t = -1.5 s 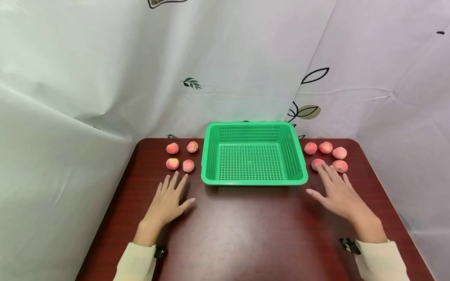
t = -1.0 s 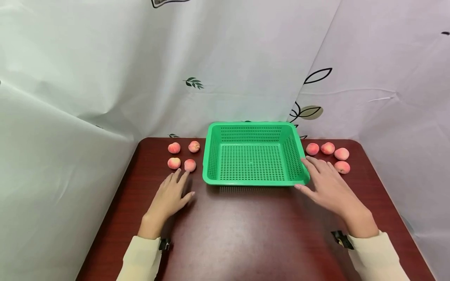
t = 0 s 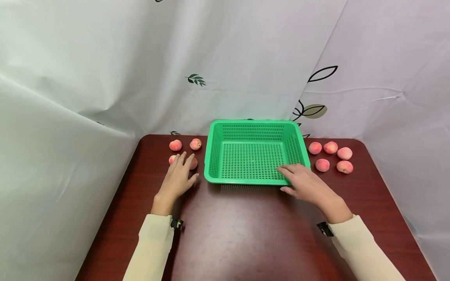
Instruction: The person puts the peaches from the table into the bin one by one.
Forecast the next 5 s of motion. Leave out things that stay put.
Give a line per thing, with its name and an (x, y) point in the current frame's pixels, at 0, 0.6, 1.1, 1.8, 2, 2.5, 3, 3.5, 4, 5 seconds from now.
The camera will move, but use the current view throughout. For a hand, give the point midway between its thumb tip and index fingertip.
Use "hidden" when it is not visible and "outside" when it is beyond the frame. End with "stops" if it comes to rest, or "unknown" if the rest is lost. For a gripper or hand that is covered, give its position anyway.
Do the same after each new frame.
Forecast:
pink peach: (193, 163) (193, 163) (194, 163) (195, 162) (195, 162) (193, 153) (190, 143) (194, 135) hidden hidden
left hand: (190, 166) (191, 164) (192, 164) (192, 162) (192, 164) (191, 160) (189, 146) (194, 142) (206, 131) (225, 132)
right hand: (278, 180) (282, 185) (287, 186) stops

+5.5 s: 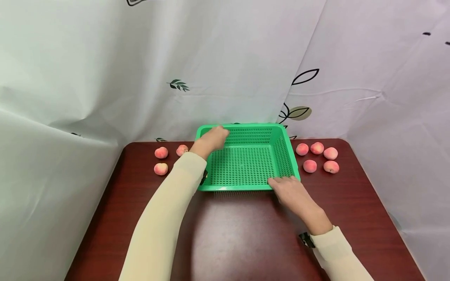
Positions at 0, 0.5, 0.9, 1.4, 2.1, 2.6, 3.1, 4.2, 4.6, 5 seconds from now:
left hand: (222, 140) (221, 145) (218, 148) (217, 149) (217, 150) (221, 149) (223, 146) (224, 132) (199, 124) (181, 130)

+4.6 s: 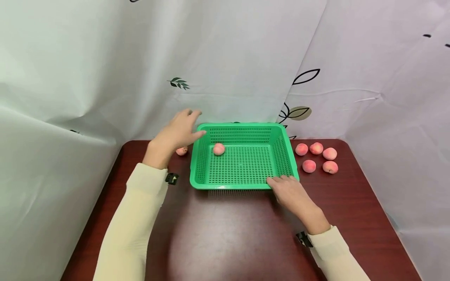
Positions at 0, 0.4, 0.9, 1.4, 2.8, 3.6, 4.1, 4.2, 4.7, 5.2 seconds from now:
left hand: (199, 123) (181, 128) (169, 145) (162, 160) (160, 171) (160, 166) (165, 158) (165, 157) (176, 152) (188, 143)

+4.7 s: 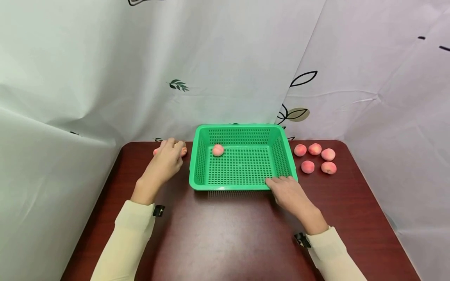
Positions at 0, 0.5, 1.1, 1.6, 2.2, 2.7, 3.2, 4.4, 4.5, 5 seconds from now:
left hand: (175, 153) (188, 144) (208, 130) (220, 133) (229, 136) (235, 139) (237, 146) (234, 151) (235, 150) (236, 146)

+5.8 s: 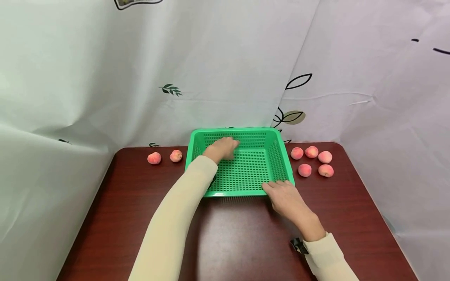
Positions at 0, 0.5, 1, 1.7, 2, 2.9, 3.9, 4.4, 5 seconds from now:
left hand: (233, 150) (233, 146) (225, 144) (197, 136) (186, 136) (177, 151) (176, 159) (174, 159) (173, 154)

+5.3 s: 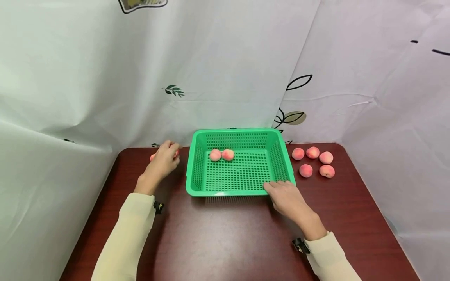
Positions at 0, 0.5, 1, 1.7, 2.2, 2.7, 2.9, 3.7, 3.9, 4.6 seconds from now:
left hand: (174, 153) (177, 146) (188, 142) (204, 139) (214, 135) (227, 135) (230, 136) (240, 145) (241, 146) (242, 153)

